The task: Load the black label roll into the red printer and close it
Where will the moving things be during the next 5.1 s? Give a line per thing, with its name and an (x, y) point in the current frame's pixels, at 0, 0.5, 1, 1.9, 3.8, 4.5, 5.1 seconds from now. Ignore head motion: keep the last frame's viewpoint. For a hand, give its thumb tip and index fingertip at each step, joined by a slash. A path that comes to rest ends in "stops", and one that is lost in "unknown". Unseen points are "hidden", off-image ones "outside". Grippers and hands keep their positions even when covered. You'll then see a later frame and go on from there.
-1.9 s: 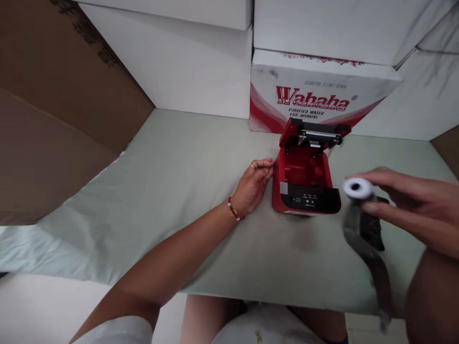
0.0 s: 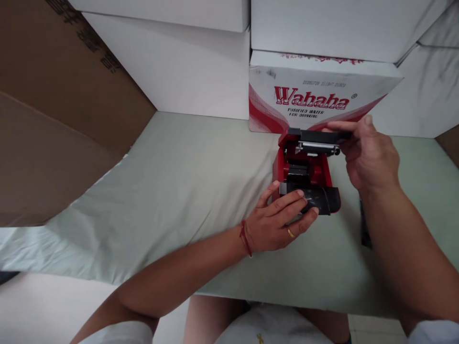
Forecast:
black label roll with short tail: (365, 229) (365, 229) (365, 229) (365, 229) (380, 202) (306, 170) (300, 172)
left hand: (300, 220)/(316, 213) (299, 219)/(316, 215) (273, 185)/(268, 162) (284, 185)/(275, 156) (271, 171)/(269, 167) (288, 209)/(296, 185) (298, 225)/(319, 213)
right hand: (360, 113)/(330, 125) (333, 190)/(315, 182) (325, 213)/(310, 196) (322, 217)/(305, 206) (372, 204)/(373, 196) (305, 170)/(297, 160) (369, 122)/(352, 113)

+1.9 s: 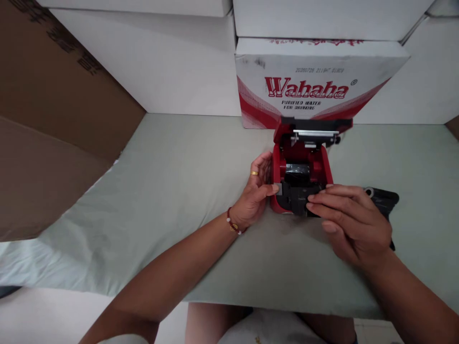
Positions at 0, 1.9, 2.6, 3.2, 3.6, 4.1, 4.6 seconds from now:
black label roll with short tail: (382, 197) (387, 197) (305, 167) (298, 170) stops
left hand: (281, 185)/(271, 153) (267, 170)/(266, 165) (286, 211)/(293, 185) (297, 227)/(320, 214) (297, 230)/(326, 224) (297, 229)/(321, 218) (283, 186)/(273, 140)
right hand: (323, 220)/(304, 209) (378, 200)/(379, 191) (305, 167)/(296, 156) (375, 109)/(354, 100) (355, 151)/(327, 151) (333, 187)/(314, 176) (331, 215)/(314, 204)

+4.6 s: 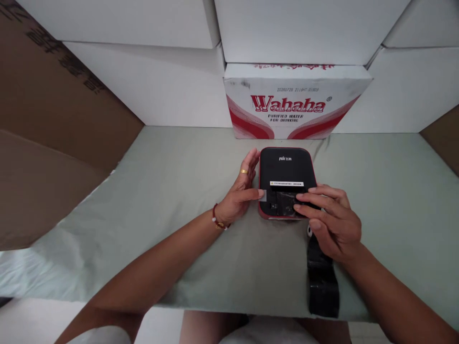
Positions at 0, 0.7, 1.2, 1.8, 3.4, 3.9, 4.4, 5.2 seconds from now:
black label roll with short tail: (280, 178) (280, 178) (286, 174) (358, 233) (364, 225) stops
left hand: (267, 193)/(259, 150) (265, 191)/(259, 152) (258, 173)/(258, 157) (258, 173)/(262, 162) (289, 235)/(308, 235) (287, 233)/(304, 235) (275, 222)/(273, 188) (266, 194)/(260, 156)
right hand: (309, 219)/(293, 209) (296, 178)/(284, 182) (290, 180)/(284, 169) (342, 225)/(332, 215) (332, 125)/(320, 114) (314, 190)/(297, 182) (309, 202)/(292, 190) (304, 217)/(287, 213)

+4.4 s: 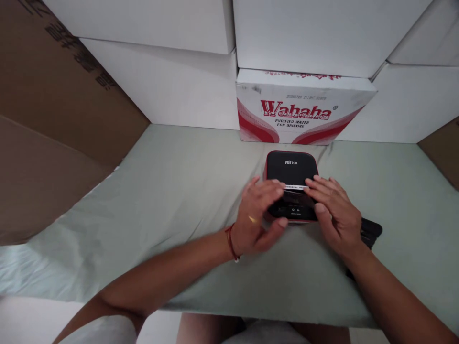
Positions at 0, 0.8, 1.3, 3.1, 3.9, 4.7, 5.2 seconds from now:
black label roll with long tail: (326, 240) (326, 240) (286, 177) (326, 241) stops
black label roll with short tail: (370, 229) (370, 229) (370, 229) (299, 173) (287, 181) hidden hidden
left hand: (284, 224)/(284, 191) (274, 197)/(267, 159) (263, 180)/(267, 175) (277, 222)/(287, 204) (290, 234)/(312, 235) (295, 236)/(311, 234) (276, 198)/(266, 162)
right hand: (316, 206)/(300, 193) (312, 220)/(295, 216) (288, 180)/(283, 178) (295, 177)/(288, 166) (353, 130)/(341, 116) (313, 200)/(298, 190) (313, 226)/(299, 219)

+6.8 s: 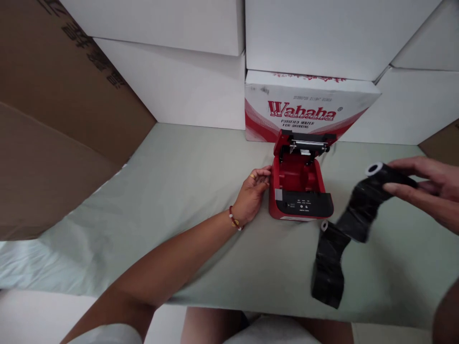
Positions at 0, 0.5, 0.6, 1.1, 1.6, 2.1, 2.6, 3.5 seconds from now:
black label roll with long tail: (335, 233) (335, 233) (335, 231) (322, 175) (291, 173) (293, 177) stops
left hand: (272, 186)/(268, 176) (272, 186)/(267, 176) (272, 185)/(267, 177) (275, 201)/(276, 182) (294, 233)/(322, 221) (299, 232)/(310, 221) (299, 229)/(309, 220) (278, 196)/(268, 155)

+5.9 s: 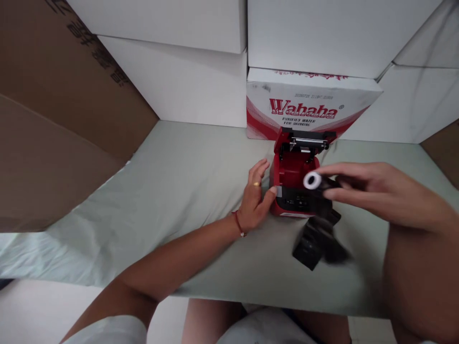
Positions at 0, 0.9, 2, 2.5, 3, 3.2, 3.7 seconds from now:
black label roll with short tail: (321, 183) (293, 175) stops
left hand: (274, 192)/(271, 163) (297, 225)/(309, 217) (281, 203)/(282, 179) (275, 189)/(266, 158) (277, 189)/(270, 164) (274, 185)/(272, 169) (269, 179)/(270, 177)

